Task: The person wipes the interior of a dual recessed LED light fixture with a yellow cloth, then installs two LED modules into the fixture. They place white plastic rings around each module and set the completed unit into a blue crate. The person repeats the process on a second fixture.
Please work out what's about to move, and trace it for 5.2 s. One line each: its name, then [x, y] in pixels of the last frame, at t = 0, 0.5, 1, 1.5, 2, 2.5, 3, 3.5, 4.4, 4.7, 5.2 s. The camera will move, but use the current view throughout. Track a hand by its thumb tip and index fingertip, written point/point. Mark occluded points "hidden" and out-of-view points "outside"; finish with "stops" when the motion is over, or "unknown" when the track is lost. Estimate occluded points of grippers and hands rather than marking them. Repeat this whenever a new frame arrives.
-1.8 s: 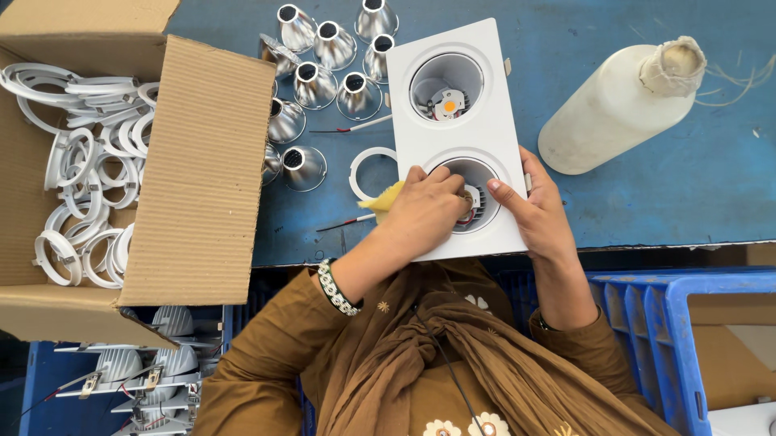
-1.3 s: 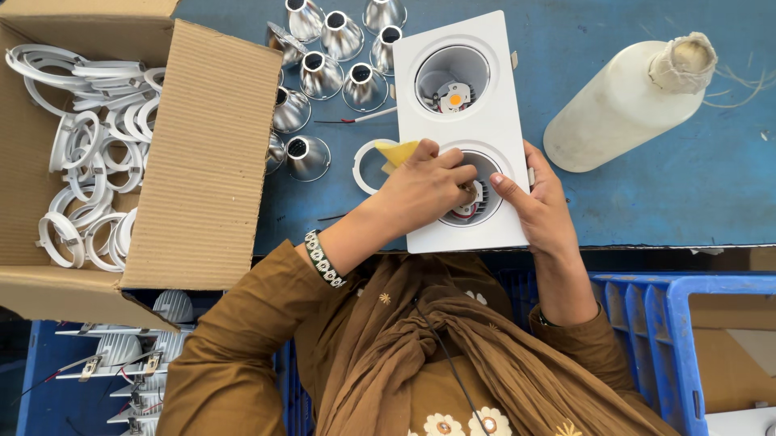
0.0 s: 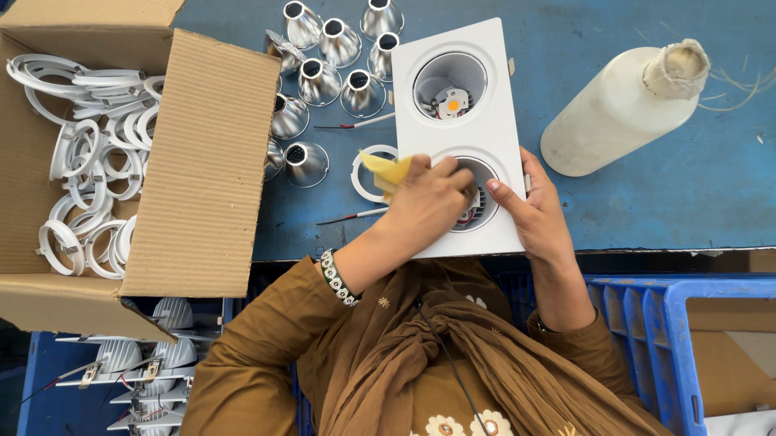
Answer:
white dual recessed LED light fixture: [458, 138] [463, 140] [462, 136] [462, 138] [463, 139] [465, 141] [457, 163] [454, 156] [451, 169] stops
yellow cloth: [389, 173] [377, 172] [390, 156] [392, 159] [364, 145] [369, 187] [368, 99] [370, 112] [365, 101] [357, 103] [364, 92]
left hand: [459, 198]/[461, 199] [445, 195]/[446, 201] [446, 189]/[438, 195] [448, 194]/[442, 197] [431, 173]/[439, 178] [394, 144]/[403, 140] [436, 111]/[440, 107] [424, 128]/[448, 127] [422, 121]/[425, 122] stops
right hand: [491, 183]/[501, 146] [494, 182]/[503, 148] [494, 181]/[503, 146] [493, 181]/[503, 146] [494, 182]/[505, 147] [500, 177]/[510, 144] [497, 195]/[502, 146] [492, 188]/[503, 142] [490, 200]/[499, 152] stops

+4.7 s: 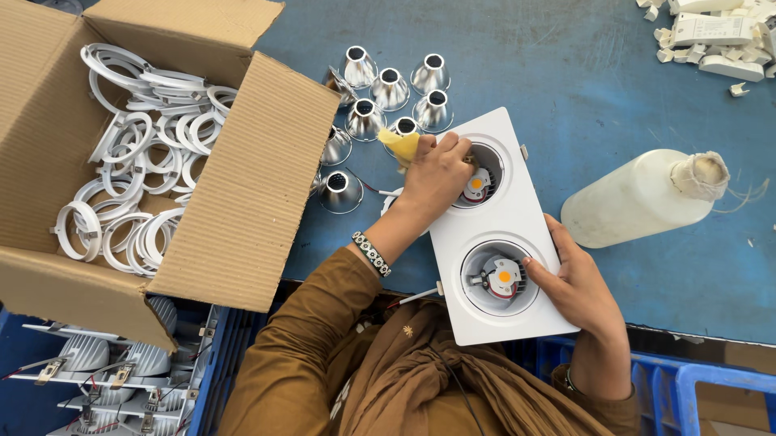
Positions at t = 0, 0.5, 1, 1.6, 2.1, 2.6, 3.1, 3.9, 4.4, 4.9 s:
yellow cloth: [403, 147] [411, 138] [415, 138] [417, 152] [407, 153] [414, 161] [405, 162] [402, 161] [402, 158] [407, 156]
left hand: [461, 171]/[463, 175] [467, 170]/[468, 174] [463, 170]/[463, 175] [470, 190]/[481, 200] [461, 179]/[463, 184] [469, 187]/[482, 195] [462, 188]/[475, 202] [464, 189]/[467, 194] [460, 193]/[457, 196] [460, 196]/[462, 205]

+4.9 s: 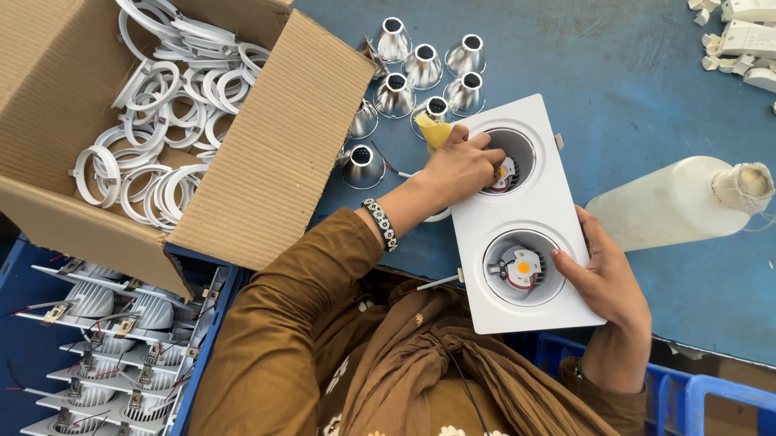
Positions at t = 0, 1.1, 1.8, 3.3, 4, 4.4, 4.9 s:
yellow cloth: [435, 133] [422, 152] [428, 130] [427, 124] [439, 174] [435, 201] [414, 187]
left hand: [487, 178]/[486, 187] [486, 176]/[494, 180] [482, 169]/[480, 175] [488, 167]/[494, 169] [452, 157]/[477, 143] [438, 179]/[447, 154] [394, 218]/[375, 158]

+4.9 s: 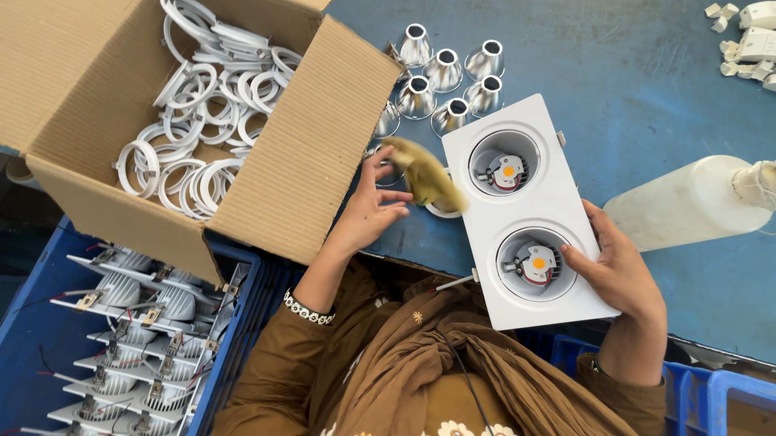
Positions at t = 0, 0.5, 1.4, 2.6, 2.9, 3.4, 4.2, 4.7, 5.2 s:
yellow cloth: [426, 177] [427, 155] [436, 167] [440, 127] [442, 128] [448, 131] [455, 128] [456, 117] [454, 121]
left hand: [406, 206]/[390, 148] [441, 191]/[426, 146] [435, 134]/[430, 150] [515, 193]/[499, 170] [518, 193]/[488, 176] [499, 155]/[500, 167] [520, 179]/[495, 174] [506, 200]/[489, 178] [517, 207]/[489, 183]

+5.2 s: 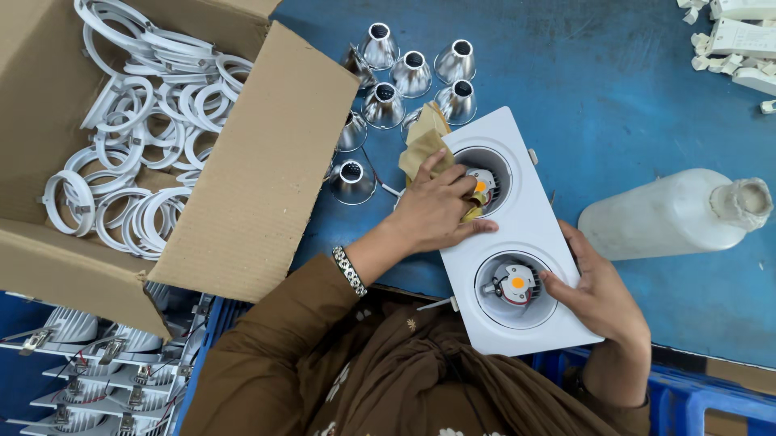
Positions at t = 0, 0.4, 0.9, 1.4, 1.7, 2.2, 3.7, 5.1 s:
yellow cloth: [427, 145] [419, 147] [412, 162] [398, 218] [441, 262] [451, 242] [461, 224] [464, 226]
left hand: [495, 233]/[466, 205] [492, 220]/[460, 200] [479, 214]/[456, 183] [437, 275]/[428, 264] [529, 370]/[512, 299] [535, 366]/[515, 289] [533, 347]/[503, 280] [505, 344]/[508, 310]

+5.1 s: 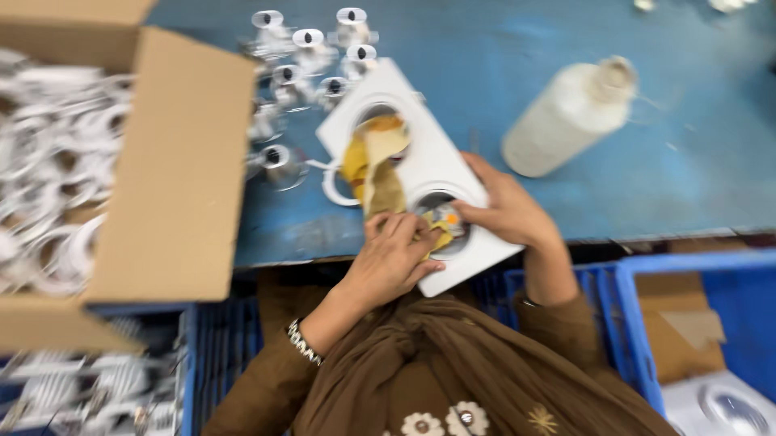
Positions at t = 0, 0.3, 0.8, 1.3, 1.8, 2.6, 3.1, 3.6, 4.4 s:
white dual recessed LED light fixture: [413, 179] [412, 190] [414, 201] [414, 200] [426, 184] [442, 162] [442, 153] stops
yellow cloth: [381, 172] [327, 164] [67, 132] [42, 249] [4, 261] stops
silver reflector cone: [281, 167] [281, 167] [281, 167] [281, 167] [317, 175] [404, 196] [463, 202] [459, 201] [456, 205]
left hand: [439, 270]/[437, 240] [340, 213]/[353, 202] [84, 198]/[73, 180] [26, 250]/[20, 244] [295, 169]/[296, 153] [412, 230]/[390, 183] [449, 233]/[454, 200] [446, 227]/[440, 215] [437, 224]/[438, 209]
right hand: [456, 211]/[457, 158] [457, 216]/[459, 168] [463, 223]/[464, 179] [464, 221]/[463, 177] [473, 204]/[471, 162] [481, 192]/[483, 158] [498, 180]/[494, 160] [534, 176]/[527, 181] [495, 200]/[500, 195]

